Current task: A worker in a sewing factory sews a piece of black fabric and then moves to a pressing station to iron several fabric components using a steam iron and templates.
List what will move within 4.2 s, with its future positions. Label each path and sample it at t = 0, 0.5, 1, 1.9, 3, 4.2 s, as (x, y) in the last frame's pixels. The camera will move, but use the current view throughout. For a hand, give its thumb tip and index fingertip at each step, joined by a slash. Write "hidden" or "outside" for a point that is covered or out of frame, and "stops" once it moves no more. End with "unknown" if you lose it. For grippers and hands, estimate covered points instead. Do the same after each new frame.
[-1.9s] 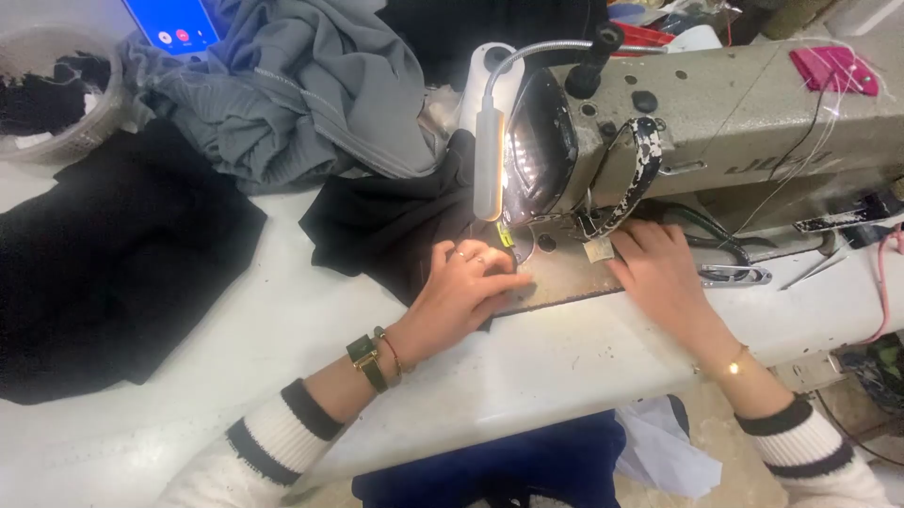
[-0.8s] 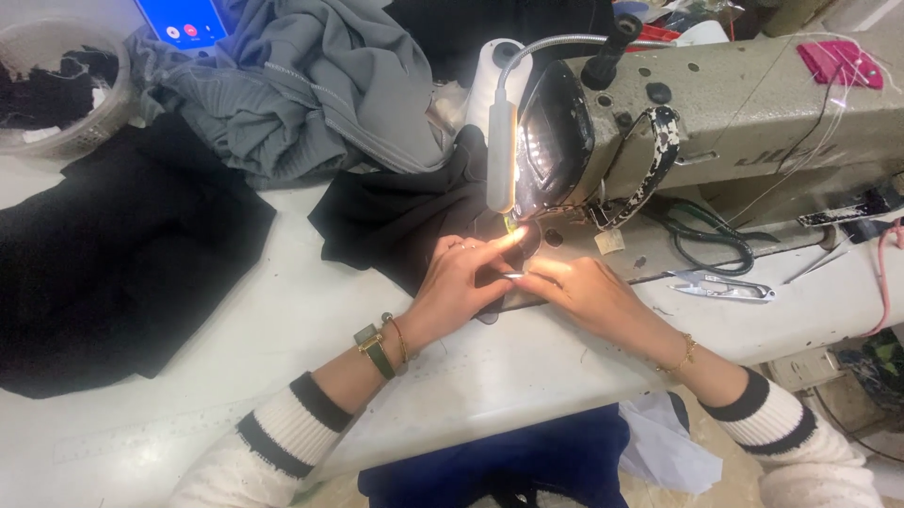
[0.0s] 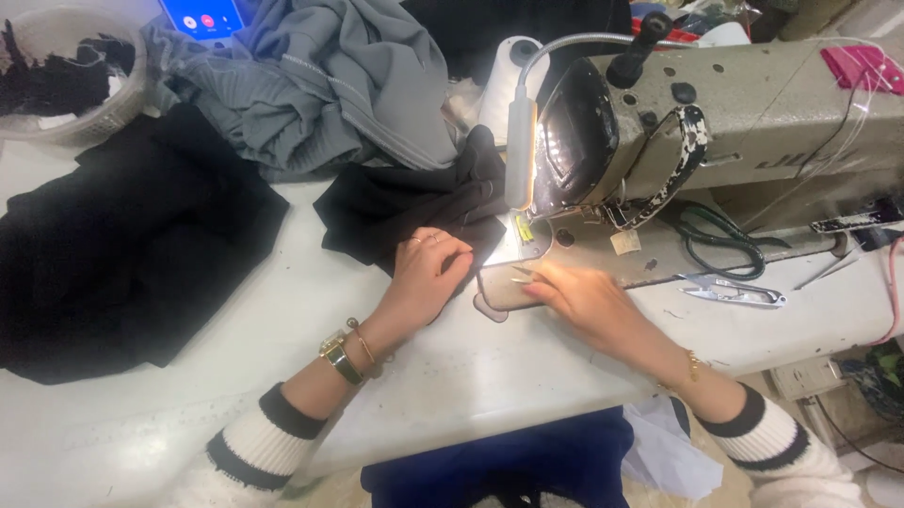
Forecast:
black fabric panel with seam: (410, 212) (408, 213) (408, 215) (408, 214) (413, 255) (421, 302)
silver thread snips: (527, 275) (508, 253) (498, 269) (492, 263) (660, 281) (660, 281)
left hand: (471, 257)/(472, 259) (460, 258)/(464, 255) (458, 256)/(469, 239) (466, 259)/(464, 240) (419, 370)/(422, 363) (443, 197)/(453, 172)
right hand: (526, 281)/(549, 299) (510, 262)/(531, 273) (493, 278)/(520, 288) (492, 280)/(513, 277) (479, 346)/(463, 312) (529, 291)/(510, 284)

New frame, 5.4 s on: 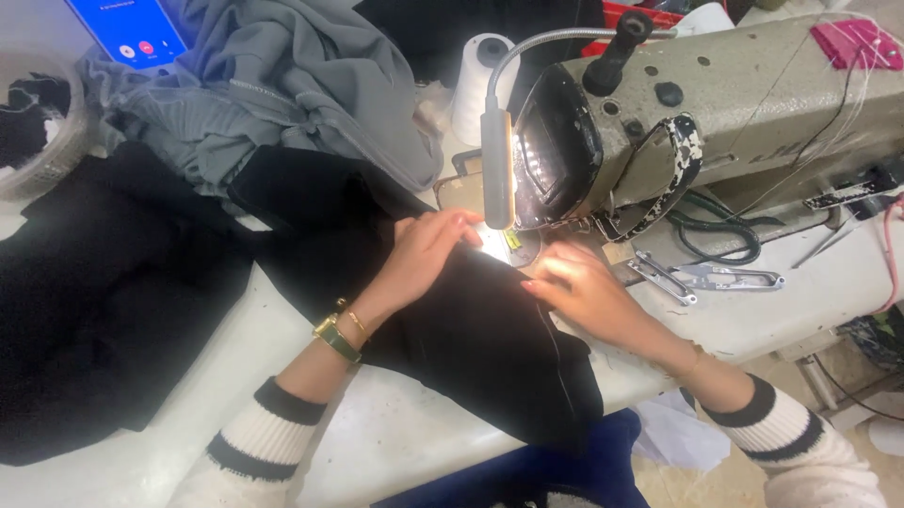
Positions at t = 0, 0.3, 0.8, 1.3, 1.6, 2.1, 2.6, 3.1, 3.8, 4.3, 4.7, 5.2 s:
black fabric panel with seam: (431, 303) (444, 304) (442, 306) (450, 311) (455, 315) (467, 312) (458, 315) stops
silver thread snips: (661, 278) (661, 278) (661, 278) (661, 278) (661, 278) (643, 254) (548, 304) (523, 279) (515, 272) (517, 274) (512, 271) (541, 290)
left hand: (462, 216)/(483, 222) (447, 212)/(469, 201) (445, 214)/(467, 205) (473, 267)/(478, 260) (491, 261)/(489, 265) (486, 248)/(501, 249) (483, 247)/(499, 242) (489, 263)/(495, 239) (490, 258)/(493, 235) (490, 259)/(496, 236) (490, 261)/(496, 238) (497, 273)/(499, 245)
right hand: (528, 285)/(537, 290) (540, 290)/(545, 295) (525, 265)/(529, 267) (512, 292)/(511, 272) (532, 280)/(531, 276) (634, 263)/(643, 245) (533, 311)/(543, 301) (520, 286)/(548, 299) (515, 283)/(539, 292) (519, 284)/(543, 295) (515, 282)/(539, 290) (510, 295)/(519, 259)

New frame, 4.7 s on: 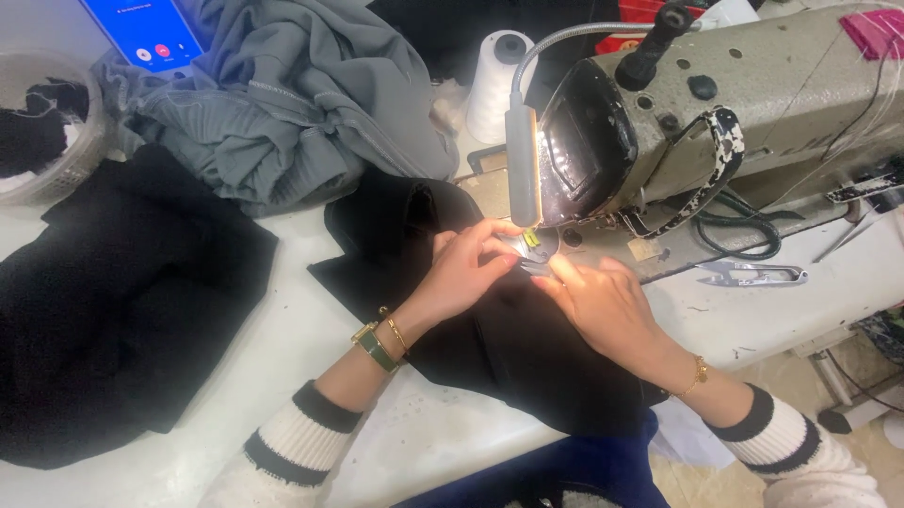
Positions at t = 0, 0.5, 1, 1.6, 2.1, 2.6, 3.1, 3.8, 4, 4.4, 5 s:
black fabric panel with seam: (477, 317) (477, 319) (482, 321) (486, 319) (484, 317) (491, 316) (496, 319) (522, 390) (542, 399) (528, 399) (421, 392)
silver thread snips: (538, 270) (570, 287) (568, 318) (557, 282) (545, 276) hidden hidden (638, 283) stops
left hand: (514, 259)/(519, 236) (522, 271)/(523, 243) (515, 263)/(509, 260) (527, 271)/(511, 274) (528, 269)/(513, 271) (530, 270)/(513, 269) (532, 269)/(517, 272) (577, 386)/(578, 332) (521, 387)/(514, 366) (263, 378)/(291, 342) (155, 326)/(182, 333)
right hand: (539, 281)/(562, 288) (535, 294)/(543, 257) (551, 306)/(555, 299) (547, 284)/(571, 298) (537, 280)/(562, 299) (564, 267)/(575, 280) (586, 275)/(578, 251) (583, 370)/(586, 356) (620, 373)/(594, 335) (696, 330)/(678, 310) (534, 459)/(497, 415)

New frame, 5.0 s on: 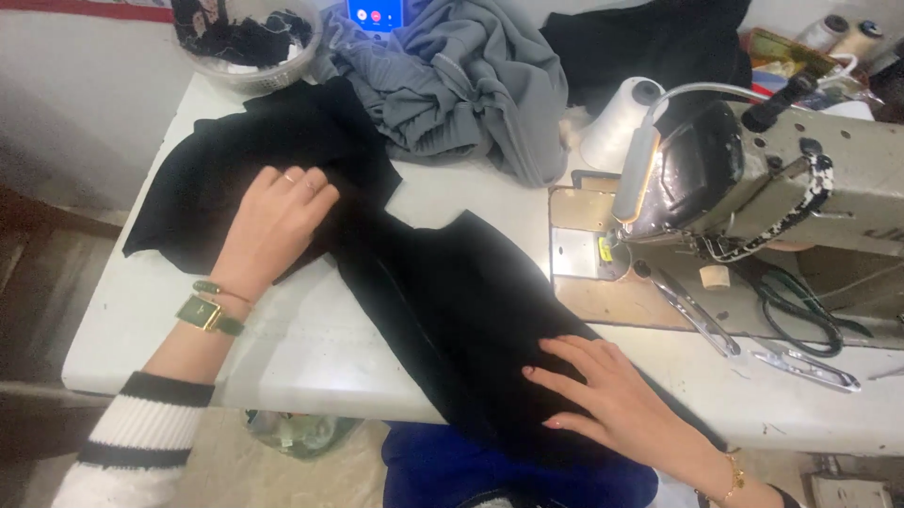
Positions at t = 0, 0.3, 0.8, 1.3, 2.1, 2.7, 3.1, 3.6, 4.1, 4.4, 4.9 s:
black fabric panel with seam: (473, 325) (473, 293) (536, 293) (532, 290) (501, 313) (472, 329) (413, 343) (443, 252) (450, 255) (465, 283) (472, 292)
left hand: (304, 193)/(318, 206) (343, 115)/(365, 122) (464, 170)/(467, 169) (434, 228)/(441, 199) (415, 326)/(437, 292) (444, 355)/(429, 316) (410, 198)/(398, 200) (478, 157)/(463, 158) (475, 166)/(479, 159) (480, 174)/(487, 178) (472, 170)/(443, 191)
right hand: (545, 424)/(526, 373) (546, 413)/(533, 361) (544, 312)/(545, 267) (547, 329)/(539, 288) (478, 274)/(442, 255) (479, 274)/(487, 272) (506, 332)/(526, 308) (590, 337)/(570, 317) (643, 374)/(631, 372) (669, 389)/(647, 392) (619, 304)/(616, 277)

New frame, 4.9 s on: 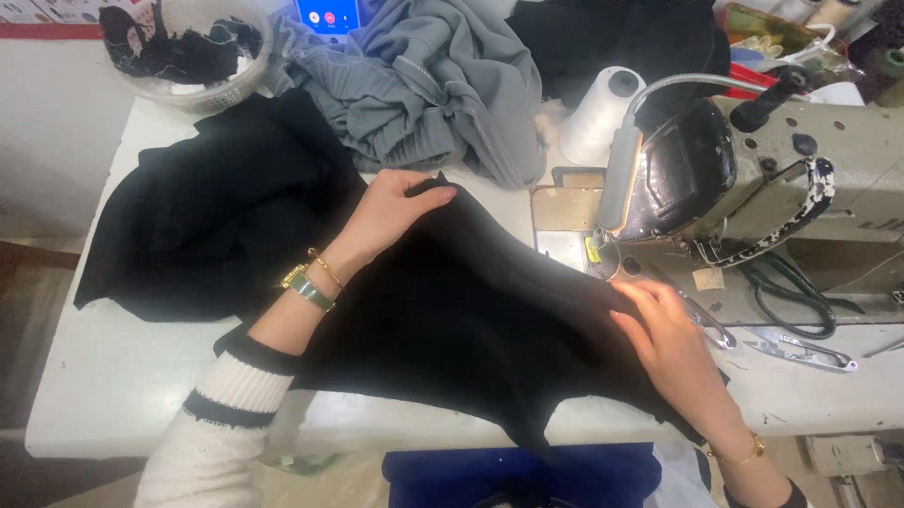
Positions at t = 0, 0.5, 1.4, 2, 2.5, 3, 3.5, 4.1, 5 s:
black fabric panel with seam: (466, 317) (465, 313) (454, 306) (453, 302) (476, 307) (488, 292) (502, 284) (507, 288) (459, 342)
stack of black fabric pieces: (212, 212) (212, 212) (212, 212) (212, 212) (212, 212) (212, 212) (212, 212) (212, 212) (243, 229)
left hand: (456, 190)/(426, 216) (410, 183)/(417, 192) (532, 321)/(538, 295) (469, 353)/(485, 280) (493, 373)/(519, 291) (487, 321)/(527, 260) (478, 305)/(503, 250) (482, 307)/(500, 246) (210, 134)/(217, 131)
right hand: (618, 317)/(613, 287) (647, 346)/(652, 339) (670, 323)/(680, 296) (607, 408)/(590, 359) (596, 262)/(604, 256) (576, 354)/(571, 303) (592, 339)/(590, 293) (571, 363)/(566, 358) (505, 330)/(482, 282)

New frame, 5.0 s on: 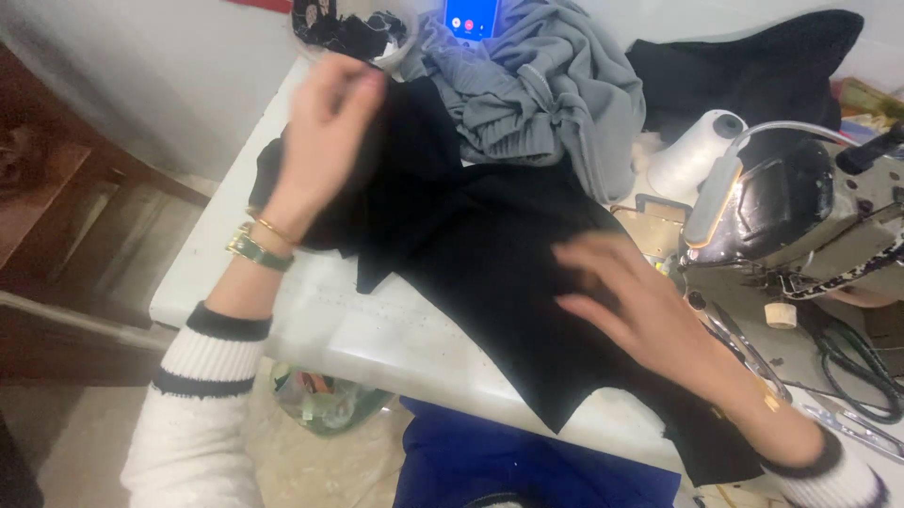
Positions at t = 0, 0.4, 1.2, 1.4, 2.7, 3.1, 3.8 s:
stack of black fabric pieces: (374, 162) (360, 169) (313, 141) (295, 99) (453, 187) (439, 188) (436, 193)
bundle of black cut fabric: (742, 78) (742, 78) (742, 78) (742, 78) (743, 84) (728, 90) (719, 98)
small curved black fabric piece: hidden (552, 274) (614, 290) (591, 284) hidden hidden hidden
left hand: (374, 81)/(376, 81) (501, 282)/(518, 256) (231, 117)/(215, 90) (253, 96)/(260, 57) (511, 236)/(509, 236) (503, 234)/(503, 234) (502, 230)/(502, 231)
right hand: (569, 306)/(557, 258) (593, 263)/(570, 237) (659, 381)/(678, 332) (626, 373)/(642, 326) (695, 68)/(753, 71) (704, 71)/(769, 109) (700, 76)/(773, 76)

